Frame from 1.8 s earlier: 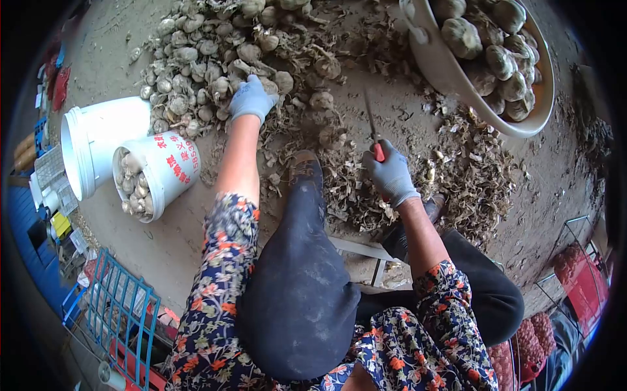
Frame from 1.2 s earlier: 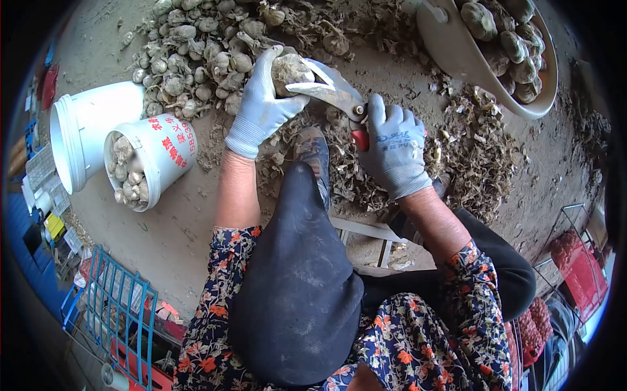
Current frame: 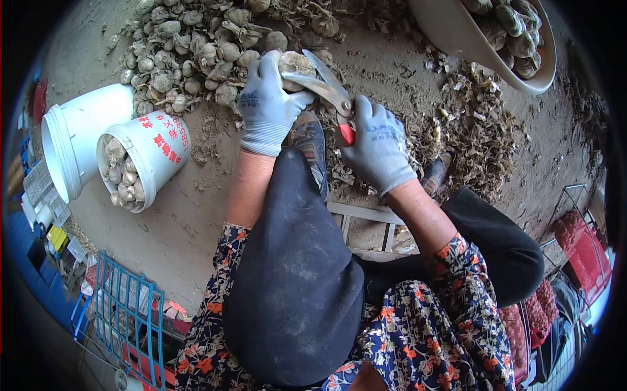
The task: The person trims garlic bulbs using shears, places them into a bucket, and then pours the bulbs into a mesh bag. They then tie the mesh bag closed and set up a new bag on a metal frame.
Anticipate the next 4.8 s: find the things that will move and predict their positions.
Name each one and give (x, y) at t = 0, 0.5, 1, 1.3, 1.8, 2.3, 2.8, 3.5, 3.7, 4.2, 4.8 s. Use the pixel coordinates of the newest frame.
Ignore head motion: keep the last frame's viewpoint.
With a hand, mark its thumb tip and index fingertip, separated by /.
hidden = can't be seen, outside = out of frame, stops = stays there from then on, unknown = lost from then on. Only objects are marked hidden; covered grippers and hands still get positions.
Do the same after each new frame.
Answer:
red-handled shears: (343, 105) (365, 130) (352, 114) (383, 92) (414, 132) (393, 141) (361, 125) (376, 145) (377, 150) (403, 152) (401, 151)
garlic bulb: (295, 69) (269, 65) (306, 76) (328, 84) hidden hidden hidden hidden hidden hidden hidden
garlic bulb: hidden hidden hidden hidden hidden (323, 65) (328, 87) (336, 109) (339, 114) outside hidden
left hand: (317, 90)/(280, 53) (285, 82)/(271, 47) (318, 98)/(293, 56) (335, 102)/(332, 79) unknown
right hand: (343, 129)/(363, 104) (354, 151)/(371, 140) (334, 133)/(337, 146) (355, 107)/(360, 115) (398, 141)/(398, 143) (383, 153)/(385, 160) (353, 148)/(369, 138) (377, 173)/(394, 143) (379, 178)/(393, 151) (396, 169)/(407, 168) (390, 167)/(399, 165)

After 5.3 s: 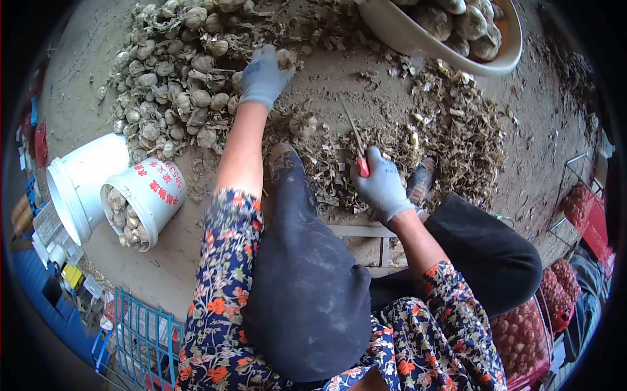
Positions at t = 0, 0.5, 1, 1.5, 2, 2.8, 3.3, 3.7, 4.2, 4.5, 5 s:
red-handled shears: (360, 149) (341, 138) (355, 161) (349, 167) (393, 166) (361, 170) (358, 159) (352, 150) (331, 125) (364, 170) (362, 182)
garlic bulb: (284, 61) (289, 106) (287, 130) (295, 140) outside hidden hidden hidden hidden hidden hidden
garlic bulb: (304, 124) hidden hidden hidden hidden (306, 121) (306, 129) (322, 155) (303, 156) (289, 157) (310, 167)
left hand: (294, 69)/(273, 59) (302, 114)/(280, 89) (284, 153)/(282, 95) (308, 164)/(288, 92) (507, 27)/outside (314, 134)/(296, 109) (316, 145)/(300, 107) (327, 149)/(332, 131) (313, 168)/(321, 127) (309, 174)/(286, 123) (322, 189)/(311, 136)
right hand: (357, 166)/(368, 162) (347, 162)/(361, 152) (355, 189)/(370, 168) (350, 191)/(366, 175) (381, 183)/(392, 181) (358, 187)/(368, 183) (347, 178)/(357, 177) (333, 153)/(322, 155) (312, 155)/(332, 139) (358, 191)/(366, 167) (364, 205)/(379, 185)

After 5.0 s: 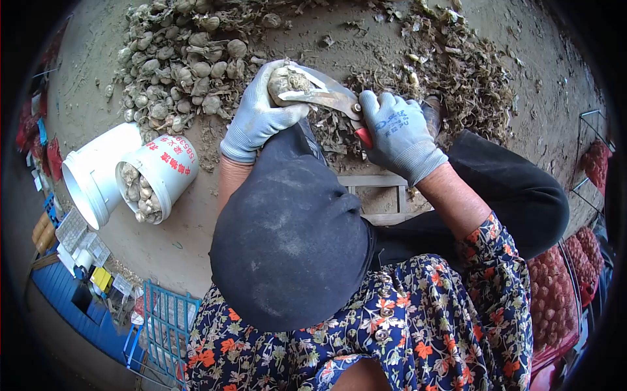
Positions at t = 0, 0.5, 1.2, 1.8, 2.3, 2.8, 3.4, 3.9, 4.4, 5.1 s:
red-handled shears: (353, 106) (375, 105) (376, 103) (349, 99) (286, 82) (300, 88) (299, 68) (348, 103) (333, 104) (377, 98)
garlic bulb: (290, 85) (312, 59) hidden hidden hidden hidden hidden hidden hidden hidden
garlic bulb: hidden hidden hidden (185, 76) (196, 79) (228, 86) (269, 102) (262, 94) (269, 95) outside
left hand: (308, 108)/(292, 65) (317, 69)/(320, 39) unknown
right hand: (359, 129)/(371, 106) (376, 121)/(383, 106) (370, 124)/(381, 115) (345, 117)/(354, 110) (292, 105)/(302, 81) (282, 109)/(301, 119) (283, 101)/(283, 98) (341, 122)/(350, 110) (344, 125)/(353, 95) (371, 116)/(383, 110)

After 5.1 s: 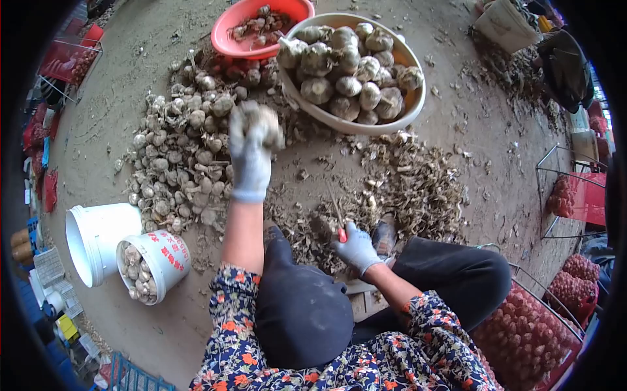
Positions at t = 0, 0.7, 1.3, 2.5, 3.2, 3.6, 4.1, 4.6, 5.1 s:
red-handled shears: (340, 224) (340, 224) (273, 225) (295, 247) (321, 229) (336, 229) (329, 227) (293, 219) (300, 222)
garlic bulb: (208, 216) (208, 216) (227, 217) (242, 219) (281, 173) hidden hidden hidden hidden
garlic bulb: (232, 173) (232, 173) (232, 173) (232, 173) (232, 173) (232, 173) (230, 174) (236, 200) (237, 205)
left hand: (263, 124)/(264, 110) (233, 214)/(228, 216) (238, 227)/(215, 206) (249, 229)/(244, 203) (294, 171)/(289, 146) (409, 70)/(405, 50) (237, 182)/(226, 165) (247, 209)/(234, 182) (244, 215)/(233, 188)
right hand: (335, 239)/(345, 233) (335, 237)/(340, 228) (287, 240)/(284, 219) (297, 264)/(304, 249) (309, 239)/(314, 244) (324, 236)/(328, 241) (320, 238)/(324, 241) (297, 236)/(303, 220) (295, 242)/(303, 239)

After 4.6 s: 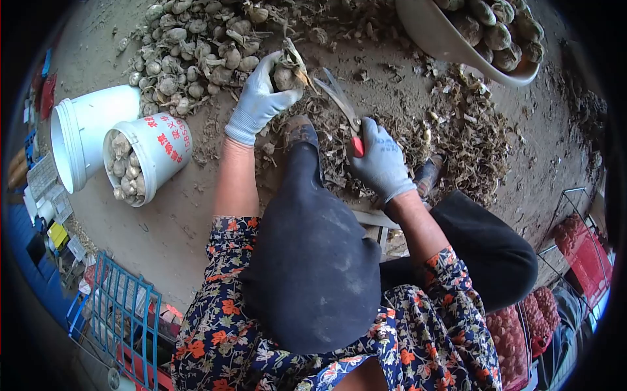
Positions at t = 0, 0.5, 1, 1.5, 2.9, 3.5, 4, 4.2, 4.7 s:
red-handled shears: (354, 122) (362, 128) (352, 99) (365, 140) (390, 151) (340, 136) (318, 120) (319, 124) (341, 143)
garlic bulb: (287, 76) (286, 82) (329, 112) (316, 104) hidden hidden hidden hidden hidden
garlic bulb: hidden hidden hidden hidden hidden (239, 56) (264, 90) (269, 97) (275, 104)
left hand: (299, 92)/(288, 55) (291, 99)/(286, 60) (331, 137)/(326, 92) (327, 126)/(311, 81) (450, 53)/(456, 38) (248, 65)/(244, 51) (275, 107)/(269, 75) (280, 112)/(276, 85) (280, 113)/(272, 77)
right hand: (354, 144)/(365, 127) (350, 151)/(358, 151) (351, 105)/(330, 106) (364, 165)/(380, 138) (377, 169)/(387, 166) (339, 152)/(350, 143) (322, 146)/(335, 121) (324, 150)/(339, 130) (340, 162)/(352, 153)

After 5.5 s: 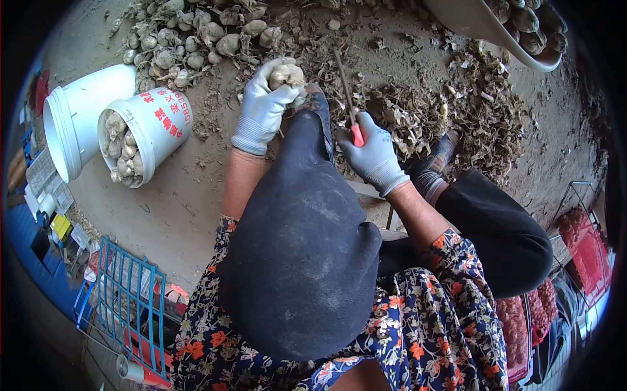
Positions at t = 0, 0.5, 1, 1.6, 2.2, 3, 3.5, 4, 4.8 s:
red-handled shears: (352, 114) (339, 108) (348, 106) (333, 81) (331, 94) (391, 102) (375, 117) (430, 108) (396, 49)
beige basin of garlic: (498, 23) (498, 23) (498, 23) (498, 23) (498, 23) (498, 23) (498, 23) (498, 23) outside
garlic bulb: (287, 78) (308, 98) hidden hidden hidden hidden hidden hidden hidden
garlic bulb: (255, 27) (255, 27) (260, 38) (278, 51) (290, 58) (315, 83) (338, 81) hidden hidden
left hand: (302, 91)/(285, 54) (312, 113)/(311, 85) (266, 21)/(262, 34) (291, 71)/(268, 37) (306, 76)/(282, 43) (326, 101)/(317, 61) (339, 94)/(335, 58) unknown
right hand: (340, 134)/(353, 123) (334, 128)/(347, 118) (341, 128)/(355, 126) (339, 106)/(354, 86) (330, 109)/(345, 107) (367, 123)/(379, 104) (360, 141)/(380, 122) (408, 121)/(424, 124) (443, 82)/(445, 67)

